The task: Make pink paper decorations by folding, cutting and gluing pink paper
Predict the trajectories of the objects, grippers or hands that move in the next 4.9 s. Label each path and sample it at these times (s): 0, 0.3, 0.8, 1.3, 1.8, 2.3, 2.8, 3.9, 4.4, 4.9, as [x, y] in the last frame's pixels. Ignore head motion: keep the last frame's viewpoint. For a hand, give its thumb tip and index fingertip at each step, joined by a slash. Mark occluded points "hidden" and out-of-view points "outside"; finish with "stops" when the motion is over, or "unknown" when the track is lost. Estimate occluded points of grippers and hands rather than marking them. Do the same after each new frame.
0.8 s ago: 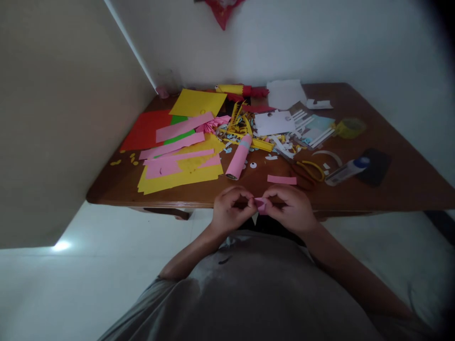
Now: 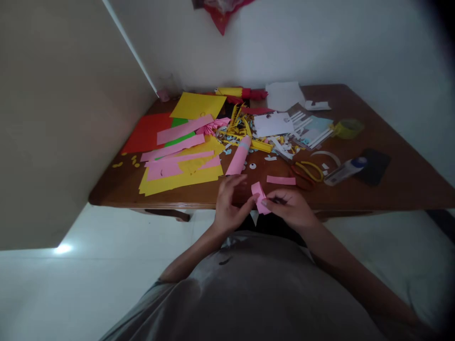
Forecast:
short pink paper strip: [260, 198] [262, 205] [265, 197] [273, 200] [273, 201] stops
left hand: [258, 198]/[250, 180] [267, 217]/[265, 192] [247, 195]/[252, 186] [259, 204]/[262, 194] [260, 205]/[262, 193] [260, 205]/[263, 193] [259, 205]/[262, 193] [259, 205]/[261, 193] [260, 204]/[261, 193] [260, 203]/[258, 196]
right hand: [260, 202]/[263, 206] [261, 201]/[265, 206] [272, 198]/[278, 206] [280, 198]/[286, 211] [280, 201]/[284, 213] [280, 201]/[282, 214] [280, 201]/[284, 215] stops

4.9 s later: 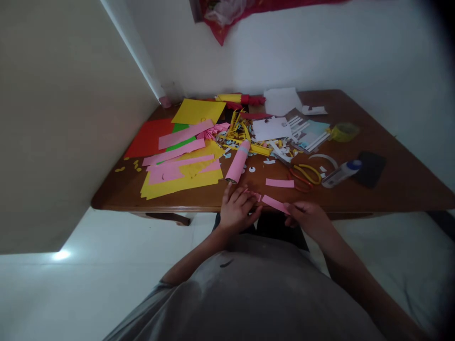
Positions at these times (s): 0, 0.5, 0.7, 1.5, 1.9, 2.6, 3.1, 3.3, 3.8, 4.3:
short pink paper strip: [276, 205] [284, 203] [279, 195] [286, 184] [280, 183] [274, 186] stops
short pink paper strip: hidden [261, 200] [255, 196] [256, 202] [257, 201] [250, 186] stops
left hand: [260, 206]/[258, 199] [258, 210]/[261, 206] [259, 208]/[262, 201] [259, 211]/[261, 207] [257, 210]/[261, 206] [272, 214]/[266, 184] [271, 216]/[268, 189] stops
right hand: [282, 203]/[286, 218] [286, 200]/[285, 204] [290, 194]/[288, 197] [293, 182]/[295, 181] [285, 191]/[279, 189] [276, 199]/[274, 193] [276, 201]/[273, 193] [276, 201]/[274, 193] [274, 202]/[275, 189] [274, 201]/[274, 189]

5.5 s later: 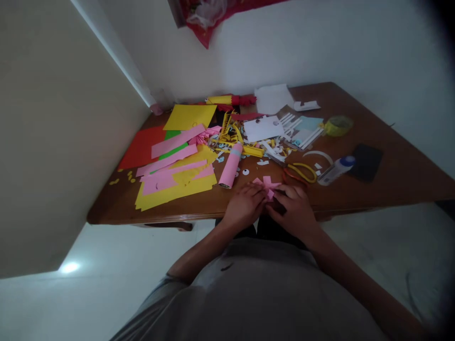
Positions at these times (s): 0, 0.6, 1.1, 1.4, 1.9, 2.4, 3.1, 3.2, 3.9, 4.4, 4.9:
left hand: [266, 200]/[268, 192] [268, 207]/[269, 193] [269, 208]/[272, 195] [270, 212]/[273, 195] [270, 214]/[272, 196] [271, 215]/[271, 198] [270, 212]/[272, 197] [270, 211]/[272, 197] [270, 210]/[271, 198] [270, 211]/[272, 197] [268, 205]/[269, 198]
right hand: [269, 205]/[269, 196] [275, 201]/[271, 189] [282, 201]/[273, 196] [282, 199]/[275, 198] [281, 201]/[274, 196] [283, 197]/[280, 196] [283, 199]/[277, 193] stops

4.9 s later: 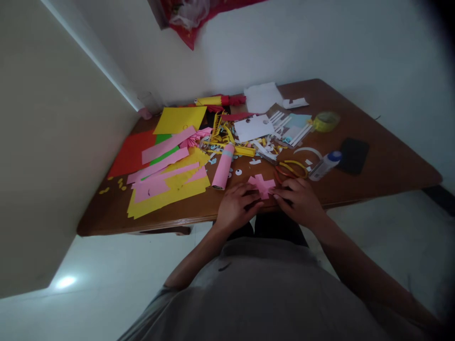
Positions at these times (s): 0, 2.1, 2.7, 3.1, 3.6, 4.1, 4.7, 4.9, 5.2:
pink paper tube with blue band: [223, 167] [229, 167] [233, 164] [233, 160] [233, 160] [231, 159] [232, 161] [226, 161] [217, 156]
short pink paper strip: [262, 186] [245, 145] [254, 143] [251, 143] [251, 140] [251, 140] [251, 140] [258, 135] [255, 185]
short pink paper strip: [259, 187] [245, 145] [254, 143] [251, 142] [251, 140] [251, 140] [251, 140] [258, 135] [255, 185]
short pink paper strip: [264, 186] [245, 144] [254, 143] [251, 142] [251, 140] [251, 140] [251, 140] [258, 135] [255, 185]
left hand: [262, 204]/[262, 197] [237, 174]/[232, 138] [238, 175]/[238, 142] [237, 172]/[235, 140] [237, 172]/[234, 140] [235, 168]/[237, 141] [234, 167]/[237, 141] [232, 168]/[229, 140] [223, 163]/[219, 147]
right hand: [276, 196]/[270, 192] [249, 147]/[239, 144] [253, 144]/[251, 141] [254, 145]/[251, 141] [256, 145]/[247, 137] [255, 142]/[252, 139] [257, 142]/[252, 137] [266, 139]/[264, 131] [266, 184]/[258, 181]

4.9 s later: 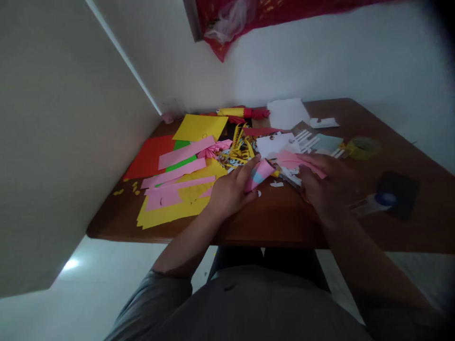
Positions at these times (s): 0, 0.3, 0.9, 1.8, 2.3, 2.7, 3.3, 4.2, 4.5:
pink paper tube with blue band: [251, 183] [241, 174] [222, 170] [235, 177] stops
short pink paper strip: [291, 160] [277, 211] [275, 215] stops
short pink paper strip: [291, 160] [277, 211] [275, 215] stops
short pink paper strip: [291, 160] [277, 211] [275, 215] stops
long narrow pink paper strip: [184, 185] [184, 185] [184, 185] [192, 182] [184, 178] [251, 207] [246, 213] [238, 198] [240, 198]
left hand: [254, 189]/[256, 159] [243, 180]/[241, 163] [223, 167]/[218, 155] [201, 182]/[201, 178] [191, 175]/[189, 169] [255, 226]/[250, 195] [243, 215]/[242, 215] [261, 222]/[265, 210] [260, 223]/[261, 208]
right hand: [302, 166]/[300, 157] [291, 213]/[282, 207] [282, 225]/[276, 206] [286, 219]/[280, 208] [289, 213]/[282, 206] [264, 208]/[268, 216] [293, 223]/[293, 227] [286, 214]/[290, 221] [286, 214]/[290, 221]

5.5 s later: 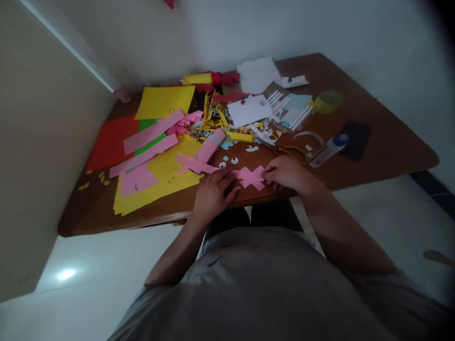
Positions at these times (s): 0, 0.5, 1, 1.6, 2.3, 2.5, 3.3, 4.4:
left hand: [238, 188]/[237, 175] [237, 187]/[236, 178] [237, 186]/[236, 179] [235, 184]/[237, 179] [234, 184]/[237, 180] [233, 185]/[236, 180] [234, 185]/[235, 180] [226, 181]/[224, 184]
right hand: [262, 178]/[263, 181] [262, 179]/[263, 181] [262, 179]/[263, 181] [262, 170]/[262, 173] [240, 162]/[240, 165] stops

